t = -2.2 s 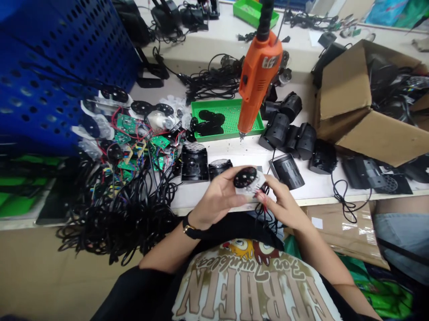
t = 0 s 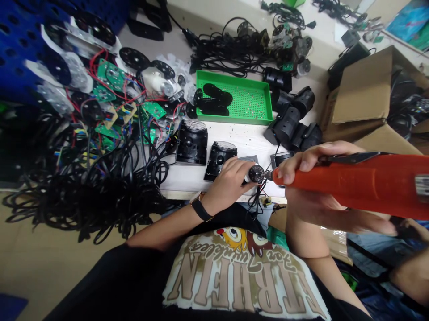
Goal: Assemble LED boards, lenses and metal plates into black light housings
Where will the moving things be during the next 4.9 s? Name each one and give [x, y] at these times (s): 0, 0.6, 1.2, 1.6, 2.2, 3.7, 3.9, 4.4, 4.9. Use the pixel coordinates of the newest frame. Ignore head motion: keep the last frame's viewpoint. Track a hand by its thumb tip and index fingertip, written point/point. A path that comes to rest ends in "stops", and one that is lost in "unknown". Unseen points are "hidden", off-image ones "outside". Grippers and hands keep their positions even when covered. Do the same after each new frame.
orange electric screwdriver: [359, 181] [357, 189] [346, 178] [389, 172] outside [389, 169] [386, 176] [374, 168] [374, 162]
black perforated disc: [256, 173] [257, 173] [257, 173] [267, 167] [264, 147] hidden hidden hidden hidden
left hand: [258, 184]/[257, 166] [257, 184]/[257, 166] [257, 182]/[256, 167] [261, 180]/[258, 165] [256, 161]/[250, 163] [262, 190]/[264, 169] [255, 184]/[258, 166] [251, 181]/[260, 165] [249, 180]/[262, 167]
right hand: [373, 220]/[311, 149] [313, 172]/[298, 153] [311, 164]/[319, 161] [325, 155]/[333, 138] [372, 151]/[389, 134] [319, 160]/[334, 140] [313, 164]/[329, 146] [312, 159]/[323, 145] [303, 165]/[332, 144]

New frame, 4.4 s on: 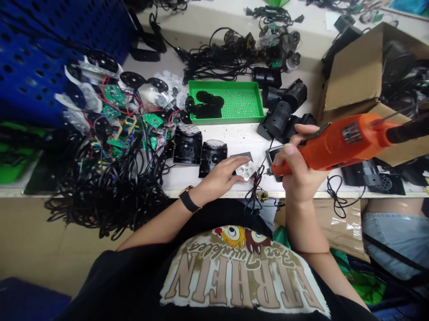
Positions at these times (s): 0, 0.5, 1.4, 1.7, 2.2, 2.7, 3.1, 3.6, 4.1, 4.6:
orange electric screwdriver: [335, 144] [336, 138] [362, 129] [351, 124] [318, 122] [323, 128] [303, 134] [298, 130] [298, 149] [303, 121]
white metal plate with motor and wires: [245, 169] [246, 171] [251, 180] [255, 213] [242, 159] [231, 163] [231, 166] [241, 171] [236, 156] [238, 158]
black half housing with lens: [213, 158] [213, 158] [213, 158] [213, 158] [213, 158] [213, 158] [213, 158] [213, 158] [207, 137] [212, 141]
left hand: [245, 176]/[252, 160] [243, 175]/[254, 162] [255, 180]/[255, 177] [265, 198]/[261, 214] [251, 170]/[250, 154] [231, 159]/[246, 151] [229, 162]/[243, 151] [239, 167]/[244, 160] [235, 161]/[236, 150] [239, 159]/[241, 151]
right hand: [284, 145]/[298, 130] [280, 153]/[307, 129] [295, 151]/[305, 124] [291, 149]/[296, 124] [274, 144]/[280, 119] [275, 149]/[279, 135] [260, 154]/[266, 139] [263, 141]/[271, 128] [258, 156]/[267, 142] [269, 130]/[274, 120]

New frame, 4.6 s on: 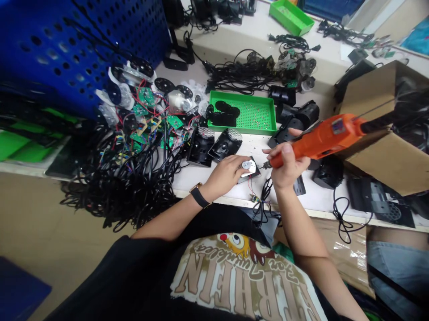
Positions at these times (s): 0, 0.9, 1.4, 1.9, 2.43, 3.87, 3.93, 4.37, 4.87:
orange electric screwdriver: [319, 141] [326, 180] [316, 158] [302, 146] [310, 148] [278, 152] [277, 151] [279, 158] [281, 156]
white metal plate with motor and wires: [248, 167] [245, 171] stops
left hand: [248, 168]/[251, 161] [241, 177]/[255, 176] [240, 180]/[253, 188] [239, 180]/[253, 187] [240, 180]/[252, 188] [244, 183]/[250, 187] stops
right hand: [285, 145]/[290, 136] [276, 181]/[283, 165] [270, 160]/[276, 151] [261, 149]/[266, 146] [265, 150]/[271, 146] [242, 158]/[248, 149] [242, 157]/[247, 150] [244, 160]/[238, 169] [243, 158]/[241, 167]

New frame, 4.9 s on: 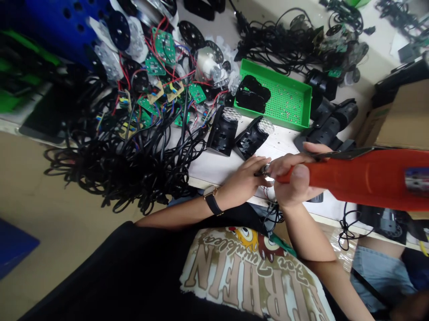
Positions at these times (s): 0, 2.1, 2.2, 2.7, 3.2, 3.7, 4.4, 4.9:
orange electric screwdriver: [365, 177] hidden [417, 178] outside [422, 177] [397, 154] [371, 121] [369, 104]
left hand: [263, 180]/[270, 186] [259, 176]/[271, 185] [256, 176]/[270, 185] [288, 179]/[287, 176] [277, 172]/[275, 177] [275, 159]/[280, 161] [289, 110]/[291, 112] [254, 175]/[263, 168]

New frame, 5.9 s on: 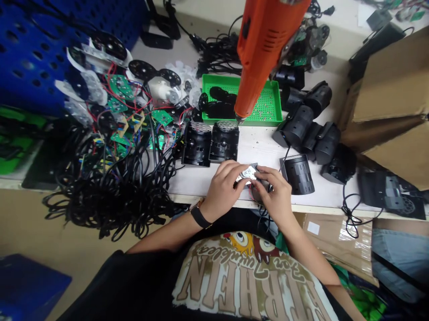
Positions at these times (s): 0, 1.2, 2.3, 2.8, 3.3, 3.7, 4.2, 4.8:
white metal plate with motor and wires: [247, 174] [246, 176] [247, 172] [246, 173] [241, 180] [239, 175] [232, 194] [230, 201]
dark square fixture block: [251, 174] [251, 174] [249, 177] [253, 182] [251, 179] [248, 184] stops
left hand: [248, 177]/[251, 167] [248, 178]/[250, 168] [248, 176]/[246, 169] [245, 178]/[246, 163] [237, 181]/[246, 172] [236, 178]/[244, 169] [229, 200]/[235, 191] [225, 203]/[235, 195]
right hand: [255, 181]/[253, 176] [251, 198]/[250, 191] [251, 186]/[253, 173] [245, 193]/[261, 176] [253, 195]/[251, 163] [252, 200]/[252, 167] [255, 179]/[249, 179] [242, 191]/[242, 188]

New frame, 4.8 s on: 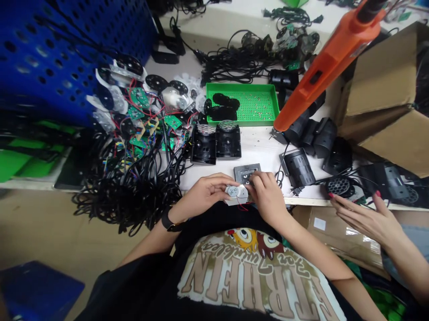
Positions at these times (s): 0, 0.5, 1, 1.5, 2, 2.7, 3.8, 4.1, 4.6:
white metal plate with motor and wires: [236, 193] [237, 192] [252, 175] [253, 175] [254, 177] [249, 173] stops
left hand: [231, 195]/[240, 187] [232, 195]/[240, 187] [246, 178]/[255, 169] [246, 177]/[258, 170] [247, 177]/[256, 169] [249, 176]/[251, 165] [248, 176]/[254, 167] [248, 177]/[252, 166] [247, 179]/[251, 166]
right hand: [246, 185]/[246, 183] [255, 182]/[246, 180] [271, 174]/[263, 170] [266, 181]/[258, 173] [267, 180]/[259, 173] [260, 183]/[252, 173] [267, 174]/[266, 169] [259, 175]/[260, 169] unknown

